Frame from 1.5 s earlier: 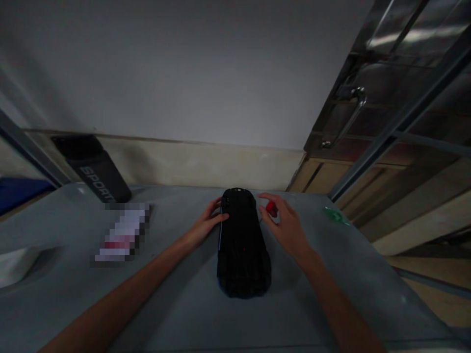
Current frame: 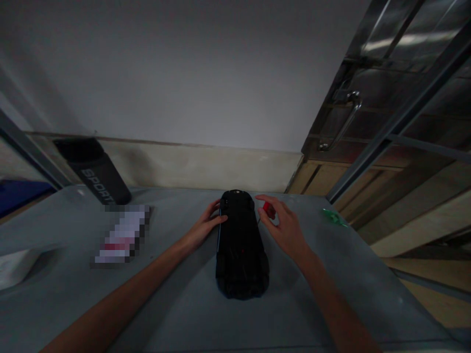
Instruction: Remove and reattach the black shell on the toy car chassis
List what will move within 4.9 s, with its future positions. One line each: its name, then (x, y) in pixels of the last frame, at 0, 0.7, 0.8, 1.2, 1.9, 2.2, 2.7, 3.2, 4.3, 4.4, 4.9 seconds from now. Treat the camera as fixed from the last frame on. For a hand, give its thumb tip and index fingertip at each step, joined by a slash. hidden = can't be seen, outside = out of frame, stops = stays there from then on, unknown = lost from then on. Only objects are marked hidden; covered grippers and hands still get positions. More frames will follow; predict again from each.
red-handled screwdriver: (268, 210) (267, 210) (266, 210) (266, 210) (267, 210) (268, 210) (268, 208) (243, 211) hidden hidden hidden
right hand: (260, 210)/(253, 200) (259, 210)/(251, 196) (260, 210)/(251, 196) (259, 211)/(252, 197) (258, 211)/(256, 196) (262, 211)/(258, 195) (261, 209)/(259, 196) (237, 211)/(240, 211) (217, 209)/(216, 209) (220, 207)/(216, 208) (219, 212)/(212, 210)

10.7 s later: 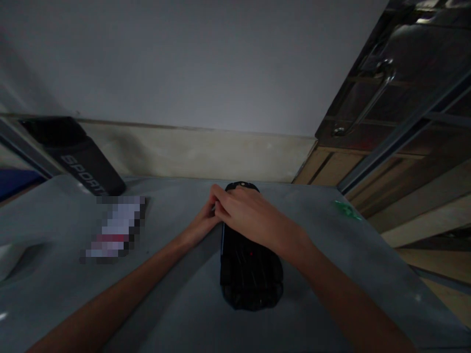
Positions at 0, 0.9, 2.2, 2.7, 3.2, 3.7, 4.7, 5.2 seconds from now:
red-handled screwdriver: hidden hidden hidden hidden hidden (230, 208) (257, 185) (277, 208)
black toy car chassis: (249, 247) (248, 248) hidden (250, 249) (249, 248) (250, 245) (250, 238) (251, 235)
right hand: (218, 205)/(214, 203) (221, 208)/(215, 209) (212, 212)/(211, 215) (217, 208)/(210, 206) (217, 208)/(213, 210) (227, 213)/(222, 213) (266, 171)/(265, 174) (271, 206)/(269, 203)

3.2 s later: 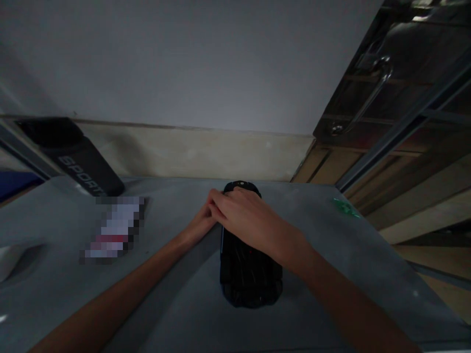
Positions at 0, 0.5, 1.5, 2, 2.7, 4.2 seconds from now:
red-handled screwdriver: hidden (229, 207) (255, 184) (276, 207) (275, 208) (274, 216)
black toy car chassis: (249, 247) (249, 244) (249, 237) (251, 234) (249, 235) (250, 239)
left hand: (231, 212)/(229, 203) (232, 212)/(227, 200) (232, 211)/(230, 193) stops
right hand: (216, 207)/(212, 209) (226, 212)/(221, 212) (264, 170)/(263, 173) (270, 205)/(268, 201) (271, 204)/(267, 203) (250, 175)/(245, 180)

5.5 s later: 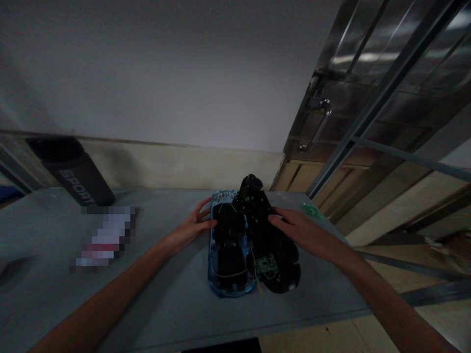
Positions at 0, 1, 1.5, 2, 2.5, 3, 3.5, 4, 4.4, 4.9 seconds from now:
right hand: (263, 216)/(268, 229) (270, 221)/(266, 225) stops

